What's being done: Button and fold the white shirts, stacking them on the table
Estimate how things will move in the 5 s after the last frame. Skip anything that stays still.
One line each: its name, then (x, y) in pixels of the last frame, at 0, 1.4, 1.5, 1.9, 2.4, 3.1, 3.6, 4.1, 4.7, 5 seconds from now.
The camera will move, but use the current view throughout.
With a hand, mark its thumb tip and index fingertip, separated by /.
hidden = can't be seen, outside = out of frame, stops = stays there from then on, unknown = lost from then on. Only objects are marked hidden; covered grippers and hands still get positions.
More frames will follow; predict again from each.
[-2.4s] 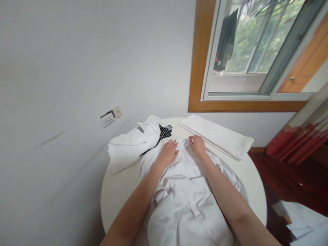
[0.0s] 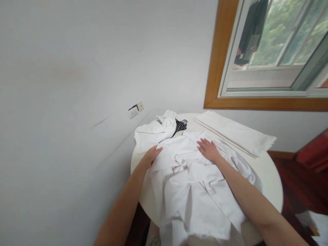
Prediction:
left hand: (162, 148)/(163, 149) (163, 140)/(163, 140) (171, 142)/(171, 144) (172, 153)/(173, 146) (173, 154)/(177, 149) (176, 172)/(180, 165) (164, 170)/(168, 169) (162, 174)/(171, 166) (163, 162)/(171, 158) (164, 167)/(170, 161)
right hand: (198, 148)/(197, 142) (194, 150)/(191, 148) (191, 154)/(189, 152) (196, 162)/(191, 153) (200, 159)/(195, 154) (202, 189)/(194, 177) (212, 167)/(206, 165) (212, 176)/(202, 161) (212, 170)/(203, 166) (210, 167)/(202, 160)

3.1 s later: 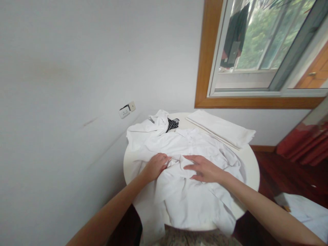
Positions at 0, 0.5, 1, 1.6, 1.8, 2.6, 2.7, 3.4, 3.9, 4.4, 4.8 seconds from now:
white long-sleeved button-up shirt: (187, 178) (185, 177) (185, 180) (187, 178) (187, 179) (186, 182) (186, 183) (187, 181) (188, 186) (185, 183) (184, 179)
left hand: (168, 166)/(172, 160) (157, 166)/(160, 165) (154, 170)/(163, 162) (156, 158)/(163, 154) (156, 163)/(162, 157) (165, 189)/(172, 187) (163, 194)/(171, 193) (199, 209)/(193, 202) (192, 207)/(184, 211) (193, 155)/(196, 151) (192, 157)/(194, 149)
right hand: (192, 180)/(185, 169) (200, 158)/(195, 158) (201, 168)/(192, 155) (200, 162)/(193, 159) (199, 159)/(192, 154) (196, 188)/(192, 190) (197, 195)/(191, 194) (212, 196)/(205, 188) (210, 199)/(206, 197) (196, 178)/(193, 165) (213, 156)/(209, 151)

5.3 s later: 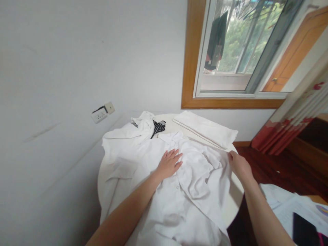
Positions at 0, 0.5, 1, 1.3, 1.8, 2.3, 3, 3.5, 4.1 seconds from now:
left hand: (181, 163)/(182, 155) (181, 163)/(182, 155) (183, 167)/(183, 157) (170, 153)/(172, 149) (166, 150)/(165, 143) (166, 149)/(165, 142) (165, 147)/(165, 141) (177, 160)/(177, 152) (179, 157)/(180, 149)
right hand: (227, 154)/(227, 157) (214, 136)/(215, 136) (186, 152)/(188, 144) (186, 150)/(188, 145) (179, 146)/(181, 139) (178, 142)/(182, 136) (181, 155)/(182, 146) (191, 151)/(188, 148) (197, 163)/(193, 155)

